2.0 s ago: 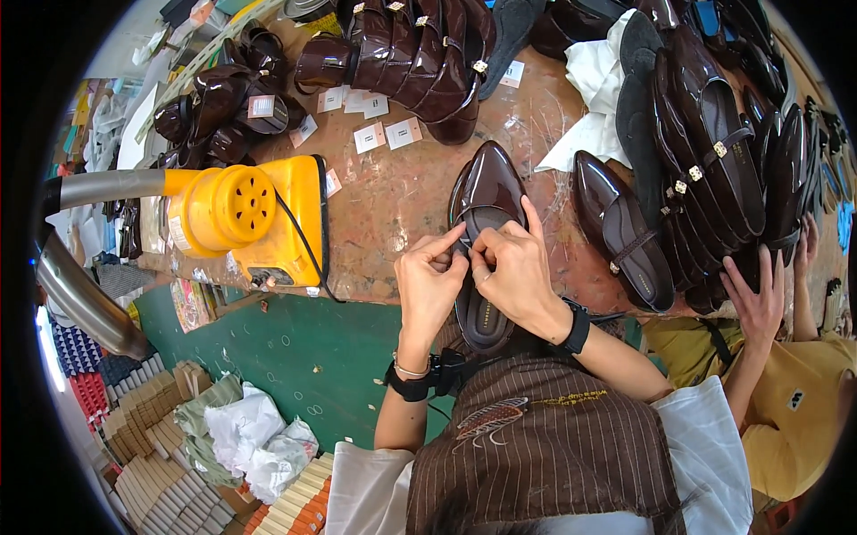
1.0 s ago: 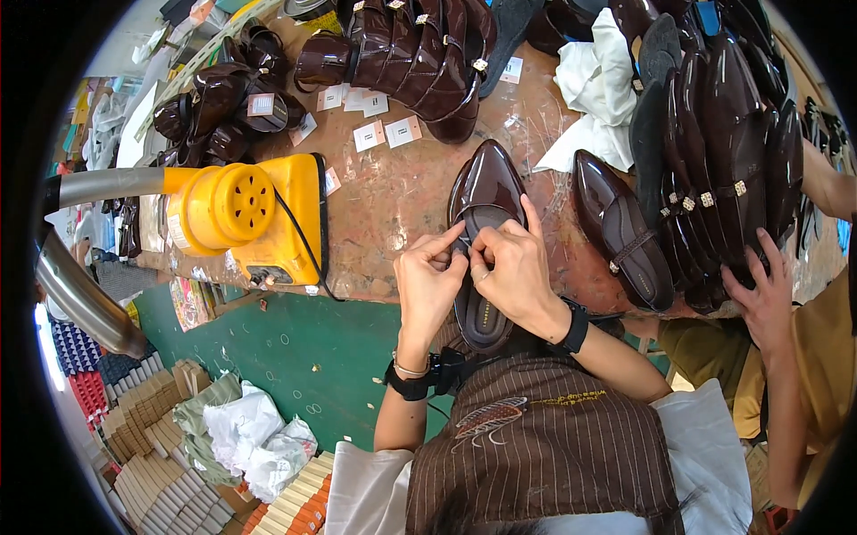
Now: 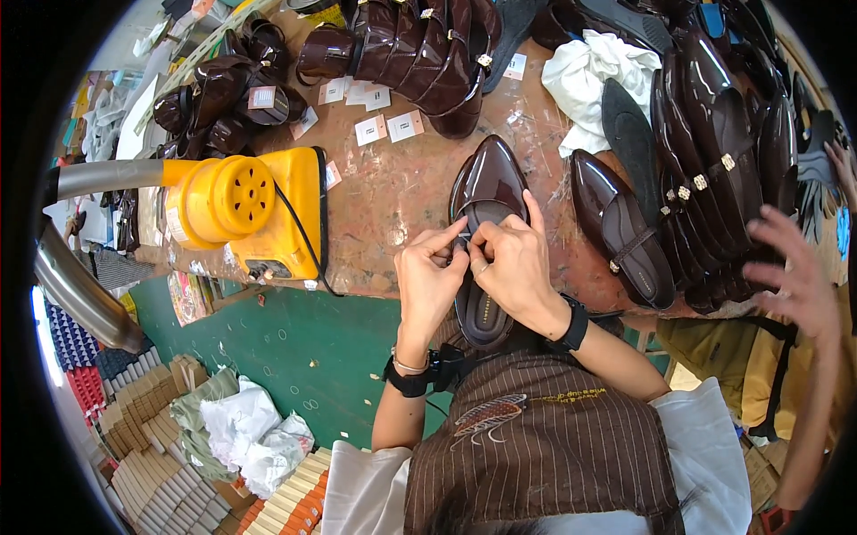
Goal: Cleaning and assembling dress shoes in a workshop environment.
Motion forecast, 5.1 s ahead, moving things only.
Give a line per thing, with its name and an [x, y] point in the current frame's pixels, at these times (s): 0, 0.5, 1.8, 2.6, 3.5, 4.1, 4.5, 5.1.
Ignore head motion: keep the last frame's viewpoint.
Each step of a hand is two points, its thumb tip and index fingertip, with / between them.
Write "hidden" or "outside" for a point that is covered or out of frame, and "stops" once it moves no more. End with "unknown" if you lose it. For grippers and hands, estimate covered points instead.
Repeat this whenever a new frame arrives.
brown patent strap shoe: [489, 230] [485, 231] [484, 235] [490, 239] [269, 143] [221, 89] stops
white and pink hang tag: hidden hidden [496, 251] [495, 235] [261, 104] hidden hidden hidden
white and pink hang tag: [371, 130] [371, 130] [371, 130] [371, 130] [371, 130] [373, 136] [372, 152] [443, 253]
thin clear plastic tag fastener: hidden hidden hidden hidden hidden [602, 116] [555, 224] [468, 243]
left hand: [456, 249]/[459, 217] [454, 236]/[455, 223] [467, 243]/[457, 208] [474, 238]/[461, 208] [240, 170]/[234, 161] [365, 149]/[353, 133] [366, 162]/[351, 148] [446, 265]/[437, 245]
right hand: [480, 244]/[484, 249] [480, 236]/[485, 240] [482, 236]/[486, 231] [478, 237]/[480, 228] [538, 102]/[538, 101] [605, 103]/[600, 101] [570, 219]/[572, 219] [476, 248]/[481, 243]

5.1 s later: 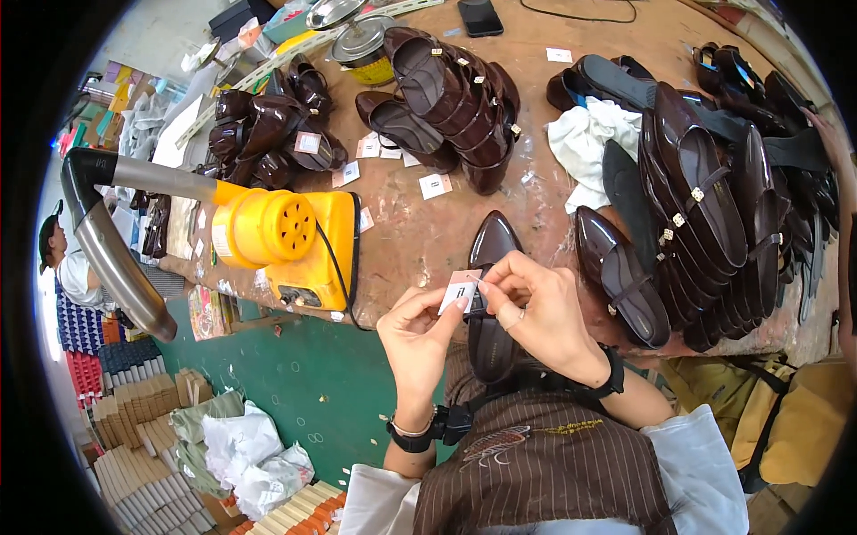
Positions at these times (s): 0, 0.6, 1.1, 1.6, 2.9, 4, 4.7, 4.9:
brown patent strap shoe: [493, 294] [493, 294] [493, 294] [493, 294] [494, 293] [488, 296] [469, 263] [238, 105]
white and pink hang tag: [461, 292] [489, 297] [576, 289] hidden [504, 309] hidden [471, 248] [212, 88]
thin clear plastic tag fastener: [482, 284] [483, 286] [556, 257] [474, 296] [476, 291] hidden hidden hidden
left hand: [463, 302]/[456, 285] [474, 309]/[472, 300] [503, 331]/[497, 309] [465, 308]/[466, 279] [453, 284]/[456, 280] [461, 299]/[449, 269] [454, 289]/[453, 269] [224, 124]/[226, 126]
right hand: [488, 288]/[493, 284] [500, 291]/[494, 281] [569, 264]/[561, 257] [497, 302]/[496, 297] [498, 299]/[487, 294] [475, 298]/[476, 293] [729, 302]/[726, 280] [769, 299]/[769, 283]

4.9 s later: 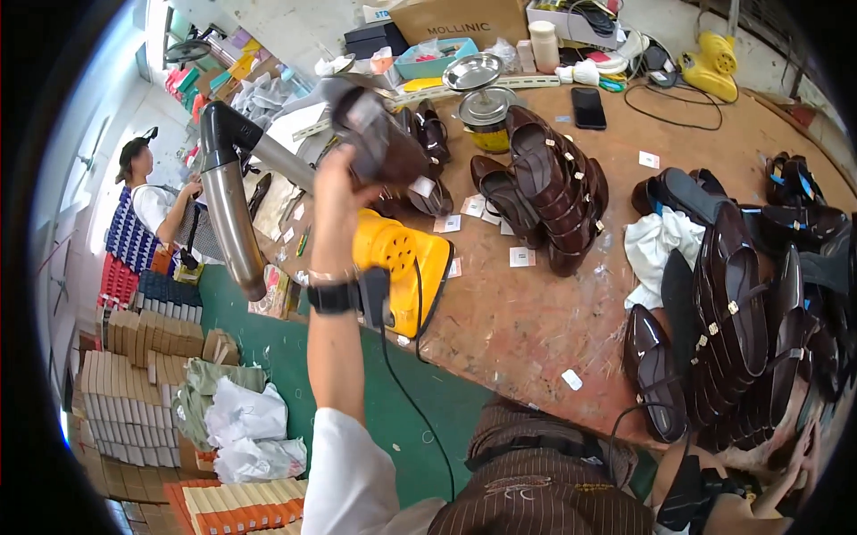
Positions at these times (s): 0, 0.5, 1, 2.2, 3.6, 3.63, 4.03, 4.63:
brown patent strap shoe: [375, 134] [375, 116] [375, 116] [375, 116] hidden hidden hidden hidden
brown patent strap shoe: [653, 374] [653, 374] [652, 374] [556, 348] [298, 382] [298, 381] [302, 340] [269, 340]
nested stack of brown buckled shoes: [727, 308] [727, 308] [727, 308] [712, 301] [324, 393] [338, 391] [337, 348] [310, 339]
left hand: [365, 148]/[362, 148] [570, 340]/[572, 330] [648, 400]/[626, 388] [528, 374]/[560, 358] [331, 419]/[344, 392] [328, 411]/[339, 385] [320, 362]/[334, 337] [303, 360]/[309, 338]
right hand: [776, 407]/[780, 393] [803, 440]/[805, 435] [789, 455]/[790, 449] [719, 367]/[745, 351] [380, 455]/[367, 414] [386, 447]/[372, 418] [558, 318]/[555, 317] [583, 300]/[579, 298]

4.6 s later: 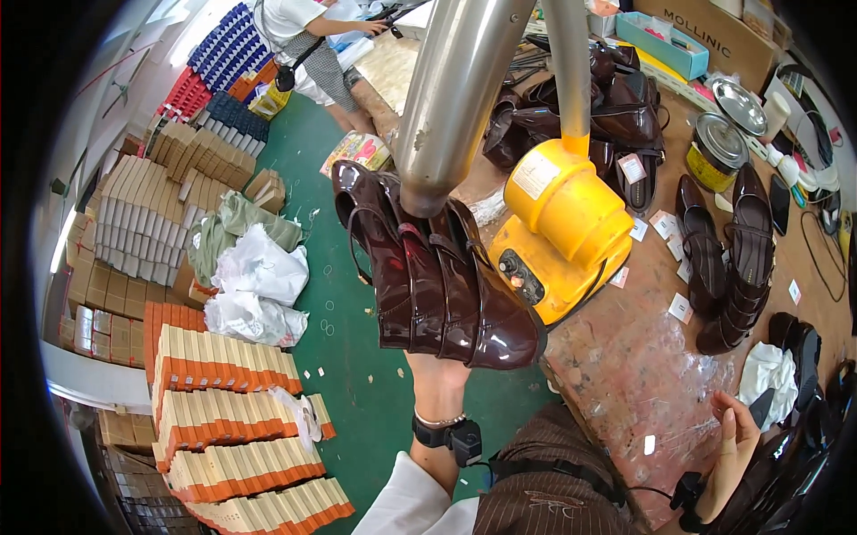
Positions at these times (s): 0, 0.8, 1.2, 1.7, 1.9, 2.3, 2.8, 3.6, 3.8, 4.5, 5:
brown patent strap shoe: [372, 251] [313, 290] [415, 329] hidden hidden hidden hidden hidden hidden hidden hidden
nested stack of brown buckled shoes: [431, 274] [382, 287] [419, 326] [448, 301] [458, 267] [438, 272] [419, 302] [420, 284] [426, 293] [609, 364] [623, 376]
left hand: [408, 297]/[425, 269] [375, 306]/[400, 279] [422, 391]/[419, 363] [429, 384]/[353, 346] [441, 331]/[400, 303] [417, 349]/[382, 331] [378, 421]/[339, 385] [384, 375]/[370, 339] [390, 376]/[406, 344] [571, 434]/[571, 362] [593, 418]/[599, 354]
right hand: [730, 408]/[721, 397] [687, 399]/[678, 387] [473, 413]/[475, 354] [489, 298]/[458, 307] [496, 263]/[458, 268] [486, 263]/[445, 267] [464, 310]/[432, 319] [466, 295]/[434, 300] [446, 358]/[450, 328] [763, 381]/[777, 382] [768, 431]/[781, 407]

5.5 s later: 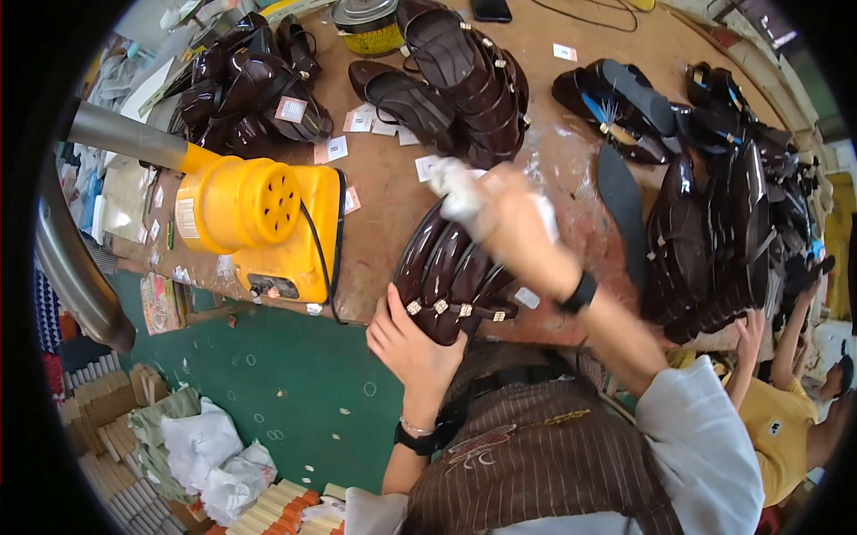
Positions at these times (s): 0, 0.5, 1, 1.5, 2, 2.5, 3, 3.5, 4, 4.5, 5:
nested stack of brown buckled shoes: [453, 274] [465, 260] [449, 266] [449, 315] [453, 314] [453, 318] [462, 310] [230, 49] [203, 59] [233, 43] outside
white cleaning cloth: [482, 201] [452, 254] [535, 214] [472, 302] [493, 324] [533, 326] [547, 342] [563, 270] [584, 249] stops
left hand: [450, 324]/[387, 283] [450, 324]/[390, 283] [444, 319]/[382, 270] [449, 378]/[443, 350] [456, 381]/[450, 350] [448, 382]/[454, 362] [444, 378]/[455, 369] [257, 161]/[237, 90] [190, 66]/[171, 85] [233, 27]/[200, 25] [721, 488]/[724, 350]
right hand: [450, 233]/[437, 211] [445, 280]/[447, 268] [542, 213]/[557, 207] [469, 344]/[465, 319] [491, 337]/[491, 324] [519, 339]/[520, 335] [526, 334]/[521, 324] [565, 289]/[568, 256] unknown

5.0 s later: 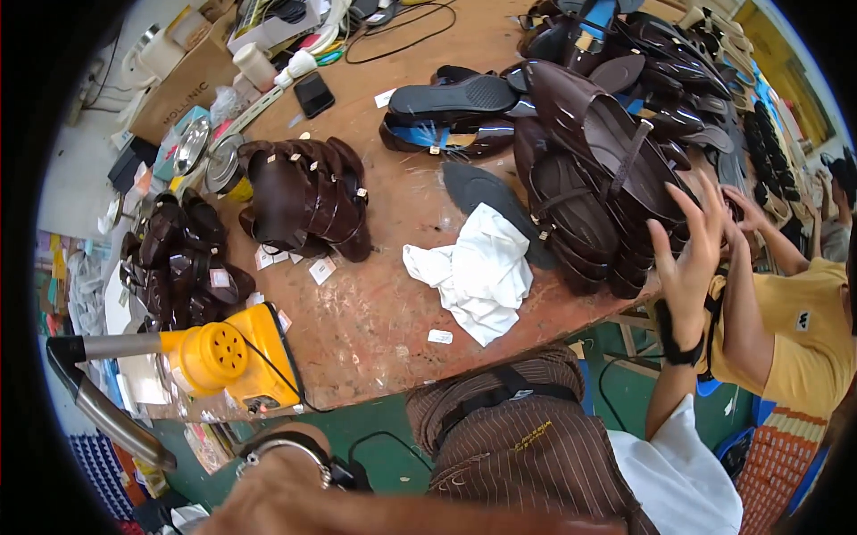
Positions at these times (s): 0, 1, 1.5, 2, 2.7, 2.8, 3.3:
nested stack of brown strap shoes: [616, 160] [623, 81] [301, 511] [254, 470] [209, 450] [209, 452] [256, 482]
left hand: [327, 520]/[420, 383] [363, 405]/[301, 311] outside/[295, 505] [301, 529]/[273, 500] [232, 505]/[214, 476] [231, 507]/[214, 478] outside/[286, 516]
right hand: [653, 229]/[673, 195] [650, 227]/[718, 165] [334, 525]/[277, 459] [228, 464]/[235, 419] [187, 419]/[195, 405] [190, 421]/[198, 407] [236, 476]/[231, 427]

